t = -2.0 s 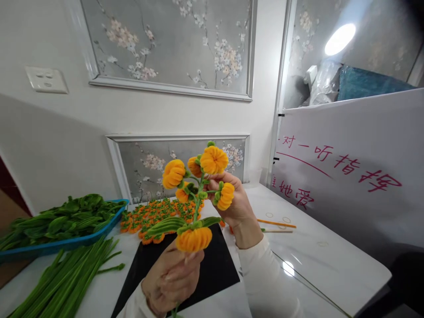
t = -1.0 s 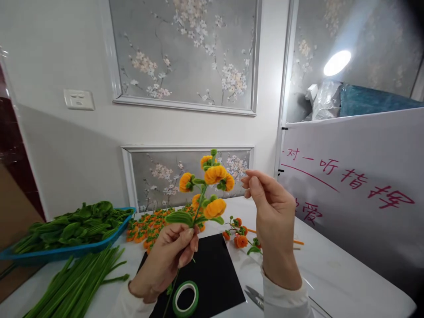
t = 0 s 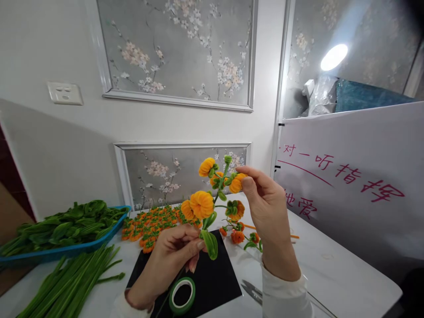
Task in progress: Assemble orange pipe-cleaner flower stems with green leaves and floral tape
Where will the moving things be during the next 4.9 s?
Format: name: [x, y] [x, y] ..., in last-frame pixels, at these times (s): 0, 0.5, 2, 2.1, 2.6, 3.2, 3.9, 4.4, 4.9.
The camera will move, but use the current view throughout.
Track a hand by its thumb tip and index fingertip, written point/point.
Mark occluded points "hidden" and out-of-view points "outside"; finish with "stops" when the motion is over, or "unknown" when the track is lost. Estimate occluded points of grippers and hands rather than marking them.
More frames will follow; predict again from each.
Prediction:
yellow-orange pipe-cleaner flower stem: [205, 221] [185, 210] [166, 210] [165, 209] [174, 205] [169, 202] [182, 196] [191, 194] [199, 189]
left hand: [208, 242]/[204, 250] [188, 220]/[186, 225] [91, 183]/[99, 180] [97, 184]/[100, 182] [57, 165]/[87, 163] [125, 200]/[126, 193] [99, 215]/[104, 201] [195, 242]/[201, 251] [208, 227]/[210, 234]
right hand: [244, 177]/[237, 170] [253, 175]/[246, 162] [171, 226]/[174, 241] [168, 226]/[171, 241] [171, 224]/[175, 240] [171, 221]/[167, 223] [172, 217]/[172, 226] [181, 208]/[179, 214] [205, 238]/[201, 240]

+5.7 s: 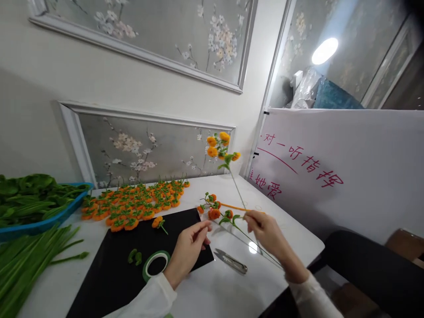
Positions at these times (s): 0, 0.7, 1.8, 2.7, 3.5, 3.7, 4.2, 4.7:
yellow-orange pipe-cleaner flower stem: [232, 175] [240, 190] [228, 195] stops
dark orange pipe-cleaner flower stem: [232, 223] [232, 223] [236, 207] [252, 193] [242, 190] stops
left hand: [209, 226]/[212, 221] [208, 237]/[213, 234] [209, 238]/[216, 237] [211, 239]/[216, 240] [210, 240]/[217, 239] [210, 241]/[216, 241] stops
right hand: [247, 216]/[245, 227] [268, 210]/[266, 214] [255, 216]/[254, 222] [263, 202]/[262, 204] [252, 199]/[252, 198] [253, 199]/[253, 200] [253, 212]/[250, 213] [255, 210]/[253, 212]

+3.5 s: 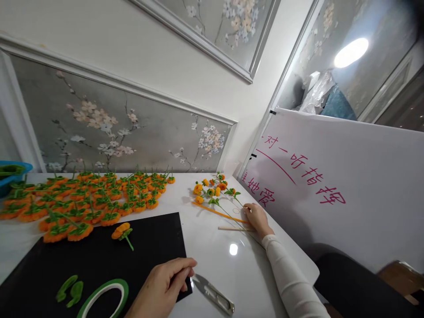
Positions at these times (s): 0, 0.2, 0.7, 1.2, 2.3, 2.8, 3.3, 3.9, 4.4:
left hand: [190, 267]/[199, 262] [190, 267]/[197, 264] [189, 267]/[198, 267] [189, 269]/[200, 269] [193, 268]/[199, 273] [149, 197]/[152, 202] [78, 242]/[86, 242] [85, 250]/[94, 250] [78, 247]/[96, 252]
right hand: [244, 208]/[244, 206] [246, 209]/[245, 209] [245, 225]/[242, 226] [247, 222]/[244, 224] [250, 227]/[243, 215] [99, 306]/[69, 285] [103, 311]/[66, 303] [110, 303]/[83, 287] [117, 294]/[92, 280]

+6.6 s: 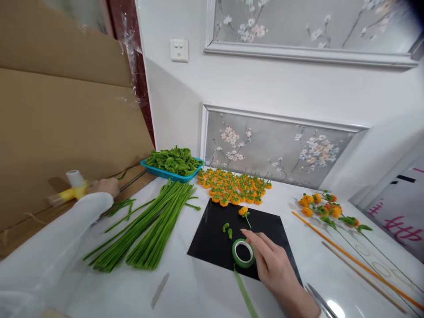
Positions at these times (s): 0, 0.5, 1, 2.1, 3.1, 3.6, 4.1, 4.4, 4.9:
green floral tape roll: [243, 253] [243, 253] [243, 253] [243, 253] [243, 253] [265, 253] [261, 253] [259, 252] [273, 207]
long green stem wire: hidden hidden hidden [238, 228] [235, 253] [240, 267] [240, 262] [240, 257] [241, 262]
right hand: [257, 247]/[242, 231] [258, 247]/[242, 233] [260, 245]/[244, 231] [268, 271]/[261, 275] [271, 278]/[269, 286] [303, 248]/[293, 246] [260, 260]/[264, 264] [263, 242]/[262, 235] [285, 210]/[275, 199]

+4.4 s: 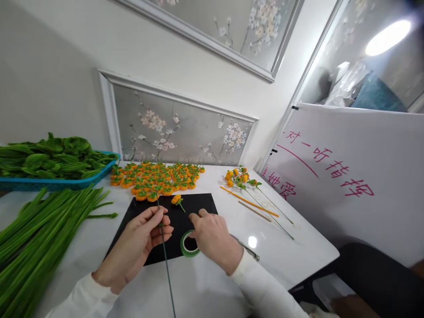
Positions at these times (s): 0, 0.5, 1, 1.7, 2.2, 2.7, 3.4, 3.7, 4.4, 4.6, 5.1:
green floral tape roll: [190, 244] [196, 197] [219, 225] [221, 232] [221, 233] [214, 210] [214, 231] [212, 238] stops
long green stem wire: [166, 261] [167, 266] [173, 274] [174, 277] [173, 275] [174, 276] [166, 276] [157, 274] [120, 276] [120, 279] [138, 274]
left hand: [168, 214]/[167, 213] [168, 216]/[167, 215] [169, 219]/[168, 221] [172, 221]/[172, 227] [175, 222]/[175, 229] [178, 225]/[177, 232] [165, 219]/[164, 223] [160, 219]/[160, 224] [128, 209]/[131, 204] [129, 207]/[132, 200] [144, 211]/[146, 206]
right hand: [193, 233]/[193, 227] [206, 196]/[197, 189] [226, 225]/[220, 225] [237, 224]/[223, 229] [219, 213]/[212, 214] [217, 209]/[215, 206] [216, 235]/[213, 235] [187, 202]/[183, 203] [192, 199]/[188, 196] [189, 209]/[188, 211] [196, 227]/[193, 226]

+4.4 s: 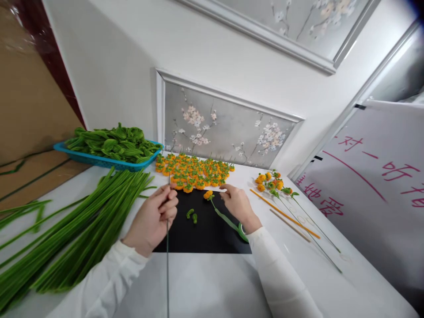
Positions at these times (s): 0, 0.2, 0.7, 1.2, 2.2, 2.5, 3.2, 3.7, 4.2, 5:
long green stem wire: [168, 250] [168, 254] [182, 254] [173, 262] [182, 268] [181, 266] [183, 270] [185, 275] stops
bunch of short green pipe-cleaner pieces: [28, 210] [28, 210] [28, 210] [28, 210] [12, 225] [9, 228] [48, 195] [161, 240] [178, 236] [164, 240]
left hand: [173, 191]/[176, 188] [174, 189]/[178, 184] [186, 196]/[189, 192] [178, 196]/[178, 193] [89, 178]/[96, 175] [48, 218]/[36, 216] [77, 190]/[74, 190] [175, 224]/[166, 228] [183, 228]/[183, 223] [163, 223]/[169, 222]
right hand: [224, 193]/[220, 189] [220, 202]/[220, 204] [225, 221]/[222, 219] [227, 204]/[223, 205] [175, 248]/[177, 249] [175, 248]/[173, 247] [177, 248]/[174, 247] [183, 230]/[180, 230] [188, 232]/[183, 230] [181, 233]/[173, 230]

